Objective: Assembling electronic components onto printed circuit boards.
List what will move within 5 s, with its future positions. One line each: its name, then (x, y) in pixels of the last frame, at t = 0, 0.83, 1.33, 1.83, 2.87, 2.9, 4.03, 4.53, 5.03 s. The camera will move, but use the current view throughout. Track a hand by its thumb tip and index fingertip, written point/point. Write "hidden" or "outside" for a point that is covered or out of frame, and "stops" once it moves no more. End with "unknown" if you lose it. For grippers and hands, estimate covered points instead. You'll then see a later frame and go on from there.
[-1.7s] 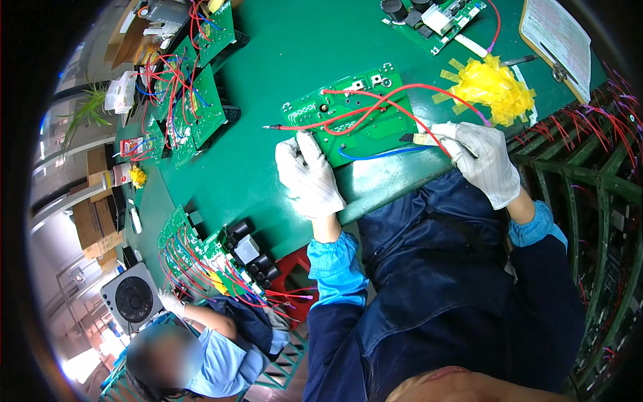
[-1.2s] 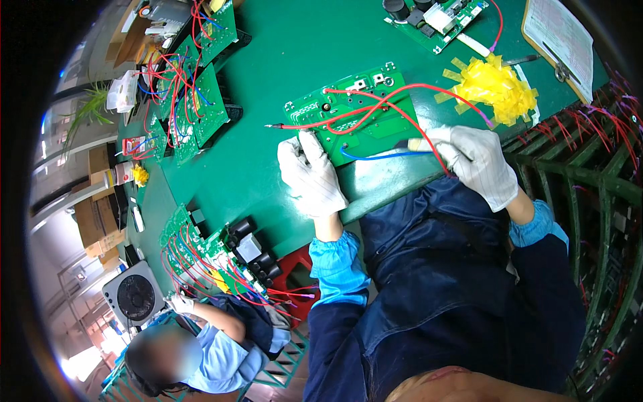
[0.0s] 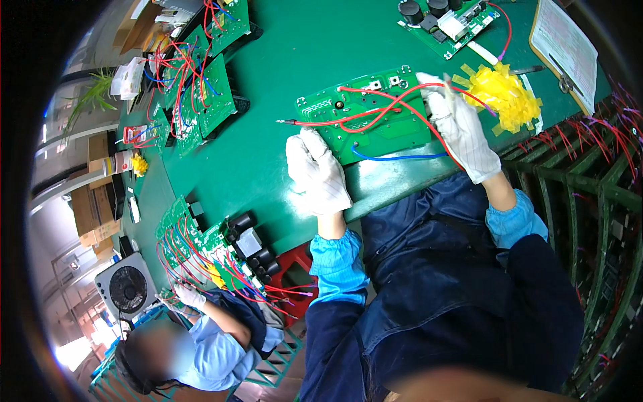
large green circuit board with crossed red wires: (364, 115) (369, 116) (390, 132) (428, 120) (581, 94) (581, 91) hidden hidden hidden
knife with white tape-wrapped handle: (448, 97) (448, 93) (494, 134) (535, 140) (639, 197) (640, 195) hidden hidden hidden
left hand: (306, 133)/(316, 149) (310, 131)/(319, 150) (313, 147)/(317, 142) (309, 126)/(313, 118) (478, 6)/(475, 2) (485, 10)/(478, 1) (521, 51)/(534, 63) (580, 143)/(585, 144) (552, 110)/(544, 119)
right hand: (431, 103)/(423, 86) (434, 116)/(422, 102) (466, 152)/(455, 132) (487, 155)/(490, 133) (618, 157)/(614, 132) (623, 163)/(618, 136) unknown

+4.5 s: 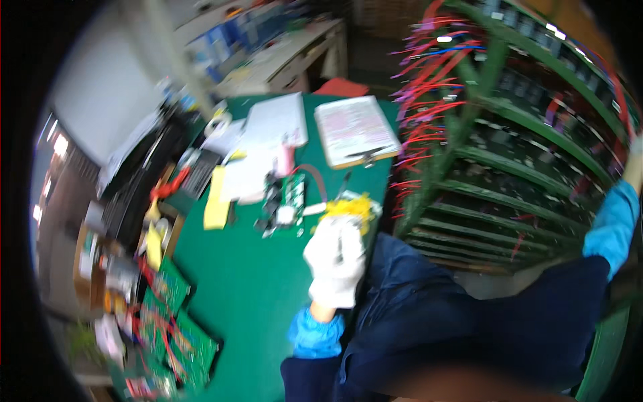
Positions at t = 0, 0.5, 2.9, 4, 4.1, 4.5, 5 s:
knife with white tape-wrapped handle: hidden hidden hidden (330, 200) (327, 193) (319, 185) (314, 179)
left hand: (339, 238)/(343, 233) (321, 241)/(330, 242) (268, 306)/(241, 259) (268, 223)/(235, 224) (287, 221)/(245, 219) (290, 223)/(252, 210) (292, 227)/(256, 212)

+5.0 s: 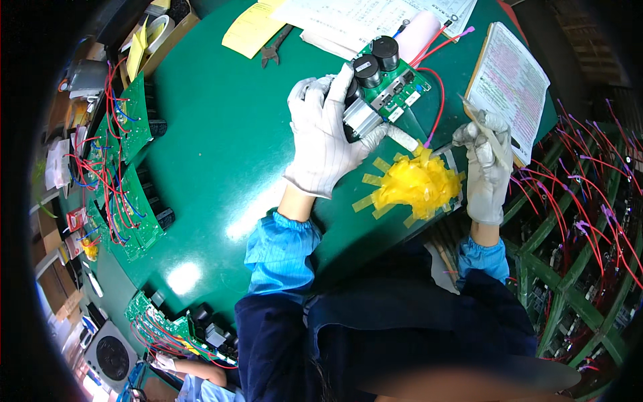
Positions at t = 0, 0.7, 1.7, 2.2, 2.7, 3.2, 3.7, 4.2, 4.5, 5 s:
knife with white tape-wrapped handle: (484, 131) (451, 142) (470, 134) (483, 144) (482, 126) (474, 101) hidden hidden hidden hidden
left hand: (379, 128)/(351, 68) (372, 135)/(378, 90) (374, 135)/(372, 87) (376, 136)/(372, 90) (376, 134)/(365, 80) (378, 132)/(347, 69) (267, 89)/(261, 77) (277, 86)/(268, 77) stops
right hand: (483, 138)/(478, 112) (441, 135)/(441, 124) (456, 125)/(449, 116) (484, 136)/(483, 120) (482, 125)/(483, 98) (473, 93)/(465, 73) (430, 80)/(425, 97) (429, 84)/(427, 97) (432, 80)/(427, 95) (447, 84)/(444, 95)

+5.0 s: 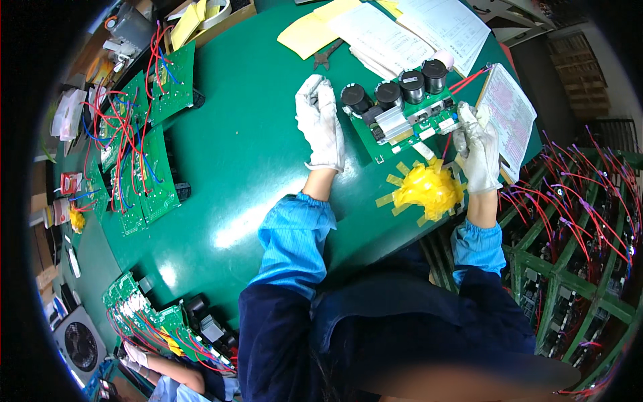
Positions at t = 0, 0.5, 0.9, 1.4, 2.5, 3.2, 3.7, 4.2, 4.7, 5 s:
green circuit board with four black capacitors: (402, 113) (512, 74) (507, 86) (478, 73) stops
green circuit board with red and blue leads: (172, 82) (172, 82) (172, 82) (172, 82) (172, 82) (172, 82) (173, 79) (232, 76) (266, 125) (261, 125)
knife with white tape-wrapped handle: hidden hidden hidden hidden (350, 91) (337, 54) (318, 65) (328, 58) (315, 63) (315, 62)
left hand: (327, 85)/(318, 79) (330, 86)/(322, 79) (325, 90)/(318, 82) (327, 87)/(320, 80) (301, 86)/(298, 76) (247, 78)/(221, 69) (194, 80)/(159, 84) (248, 92)/(202, 83) (219, 151)/(208, 141) (207, 151)/(212, 134)
right hand: (464, 107)/(459, 116) (559, 90)/(552, 91) (528, 54)/(530, 63) (478, 32)/(491, 40) (371, 45)/(349, 53) (323, 51)/(308, 55) (307, 63)/(298, 68) (313, 55)/(301, 59) (303, 66)/(289, 68) (302, 61)/(283, 61)

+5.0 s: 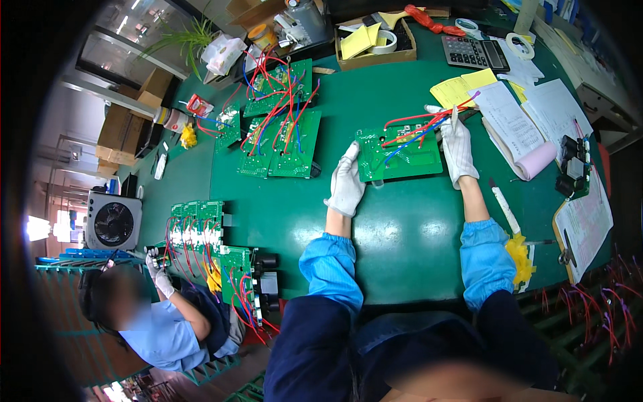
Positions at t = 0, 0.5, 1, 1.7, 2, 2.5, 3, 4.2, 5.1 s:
green circuit board with red and blue leads: (399, 151) (399, 156) (411, 179) (412, 177) (415, 189) (420, 186) (418, 185) (418, 188) (420, 194)
knife with white tape-wrapped handle: (454, 120) (460, 137) (397, 245) (482, 205) (473, 219) (457, 228) (437, 234) (463, 207) (460, 189)
strip of yellow tape: (406, 138) (415, 144) (429, 178) (430, 175) (434, 191) (436, 184) (438, 185) (435, 185) (433, 181)
left hand: (348, 149)/(355, 139) (357, 142)/(375, 127) (373, 145)/(395, 136) (371, 152)/(398, 139) (378, 151)/(403, 145) (389, 143)/(408, 146) (387, 149)/(396, 137) (390, 142)/(413, 149) (400, 143)/(423, 154)
right hand: (446, 114)/(430, 108) (444, 120)/(428, 114) (394, 231)/(376, 214) (488, 204)/(480, 188) (466, 224)/(467, 195) (460, 236)/(458, 212) (475, 202)/(470, 190) (457, 222)/(455, 193) (456, 203)/(460, 193)

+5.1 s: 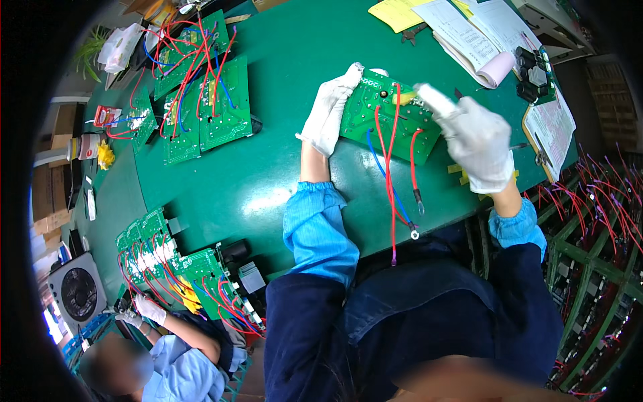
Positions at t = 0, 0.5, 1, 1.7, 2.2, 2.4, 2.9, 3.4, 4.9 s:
knife with white tape-wrapped handle: (438, 103) (490, 172) (473, 166) (443, 156) (430, 145) (429, 147) (431, 145) (427, 146) (535, 87)
strip of yellow tape: (405, 98) (483, 157) hidden hidden hidden hidden hidden hidden hidden
left hand: (355, 65)/(380, 75) (350, 73)/(367, 74) (350, 68)/(374, 75) (352, 70)/(377, 76) (347, 75)/(365, 73) (350, 76)/(368, 75) (344, 70)/(360, 72) (345, 70)/(362, 73) (345, 67)/(367, 74)
right hand: (437, 118)/(439, 107) (485, 183)/(485, 161) (472, 159)/(482, 143) (444, 162)/(448, 151) (434, 152)/(435, 136) (436, 156)/(436, 141) (435, 151)/(433, 141) (429, 155)/(429, 144) (538, 108)/(543, 94)

